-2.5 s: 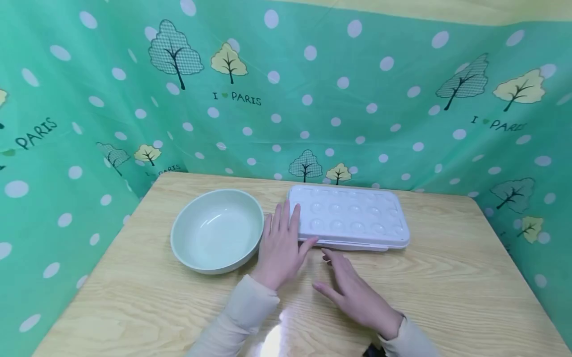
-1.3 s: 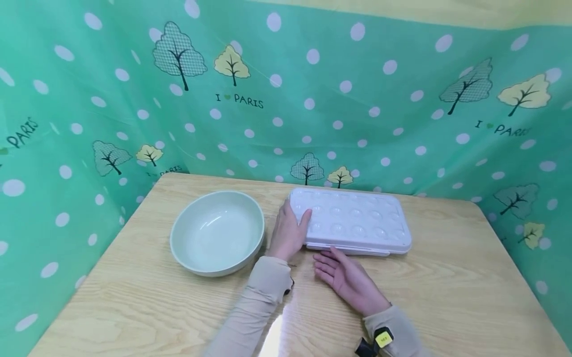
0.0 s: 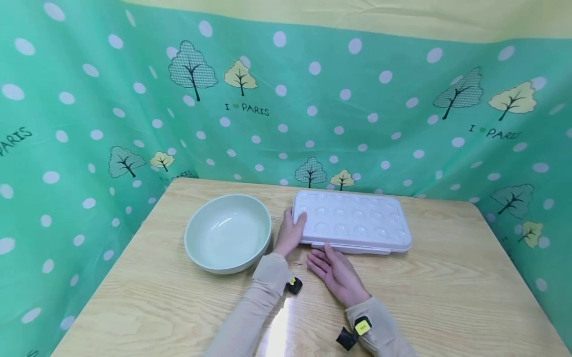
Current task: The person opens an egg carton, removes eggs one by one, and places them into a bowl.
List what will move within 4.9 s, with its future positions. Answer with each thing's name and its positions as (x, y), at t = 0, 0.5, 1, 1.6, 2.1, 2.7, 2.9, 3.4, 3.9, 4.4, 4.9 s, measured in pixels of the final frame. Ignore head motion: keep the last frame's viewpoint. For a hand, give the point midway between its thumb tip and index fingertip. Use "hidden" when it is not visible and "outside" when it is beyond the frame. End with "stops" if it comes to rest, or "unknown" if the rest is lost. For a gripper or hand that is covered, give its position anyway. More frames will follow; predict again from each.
white plastic egg carton lid: (351, 219) (352, 220) (351, 220) (352, 219) (353, 219) (354, 217) (355, 214) (356, 208) (357, 200) (357, 180) (352, 172)
right hand: (320, 247) (320, 249) (319, 249) (328, 251) (351, 253) (357, 247) (360, 241) (363, 230) (364, 210) (361, 182) (357, 161)

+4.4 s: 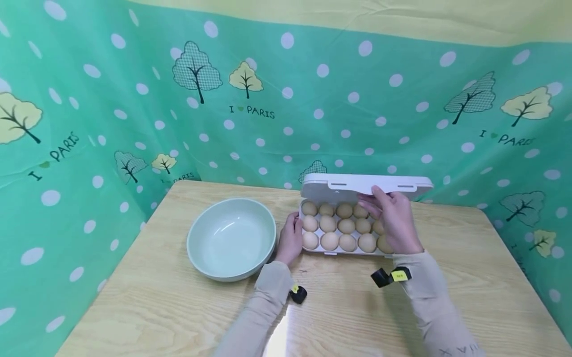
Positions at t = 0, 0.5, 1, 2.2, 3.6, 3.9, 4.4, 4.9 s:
white plastic egg carton lid: (366, 186) (360, 177) (356, 173) stops
left hand: (298, 216) (297, 218) (296, 218) (296, 219) (296, 216) (297, 213) (294, 207) (231, 203)
right hand: (370, 189) (365, 167) (359, 155) (358, 146) (339, 215) (330, 220) (324, 232) (327, 243)

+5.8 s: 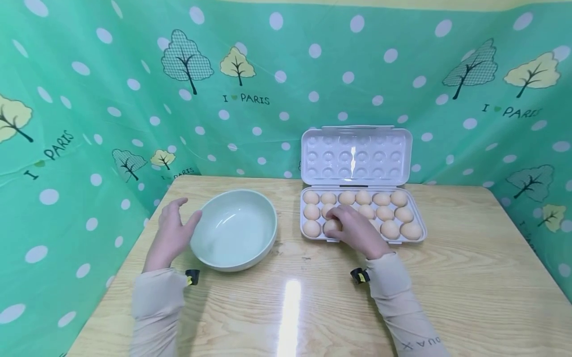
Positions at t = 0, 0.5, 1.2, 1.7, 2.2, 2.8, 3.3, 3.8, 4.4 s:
light brown egg: (332, 228) (330, 226) (326, 219) (303, 209) (268, 206) (249, 222) (246, 230) (247, 232) (244, 235)
left hand: (186, 204) (191, 208) (199, 212) stops
right hand: (323, 227) (323, 226) (320, 222) (297, 210) (262, 209) (245, 225) (244, 234) (250, 236) (244, 237)

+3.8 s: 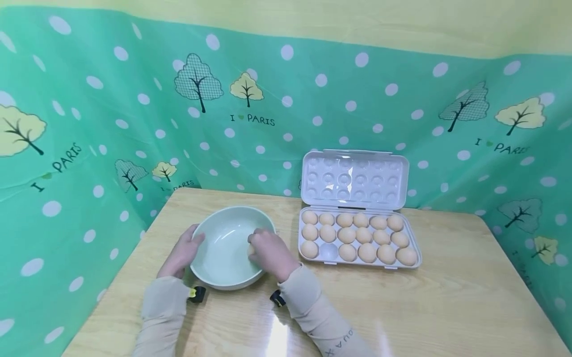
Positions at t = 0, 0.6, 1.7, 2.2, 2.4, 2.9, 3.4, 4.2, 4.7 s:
light brown egg: (253, 250) (252, 253) (260, 248) (219, 259) stops
light brown egg: (309, 250) (309, 250) (309, 250) (309, 249) (309, 249) (309, 248) (310, 244) (296, 228) (280, 226)
right hand: (250, 252) (244, 253) (248, 249) (274, 240) (293, 241) (303, 249) (303, 241) (289, 226) (272, 226)

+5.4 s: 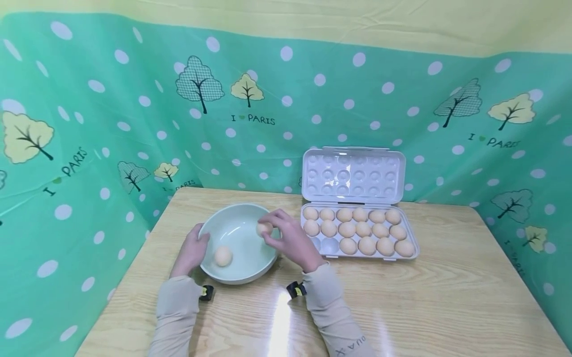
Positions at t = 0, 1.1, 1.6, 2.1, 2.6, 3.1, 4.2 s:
light brown egg: (265, 228) (250, 242) (245, 244) (247, 240) stops
right hand: (256, 230) (244, 242) (240, 241) (247, 233) (271, 222) (289, 221) (302, 228)

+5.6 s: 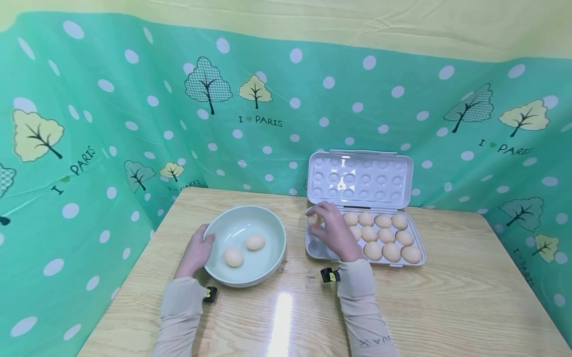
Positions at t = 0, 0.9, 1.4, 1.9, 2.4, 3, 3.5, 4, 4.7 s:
light brown egg: (314, 220) (295, 223) (283, 229) (277, 234) (272, 239) (270, 243) (268, 245) (266, 249) (247, 264)
right hand: (306, 222) (288, 226) (273, 234) (268, 239) (264, 244) (263, 247) (262, 247) (260, 248) (256, 246)

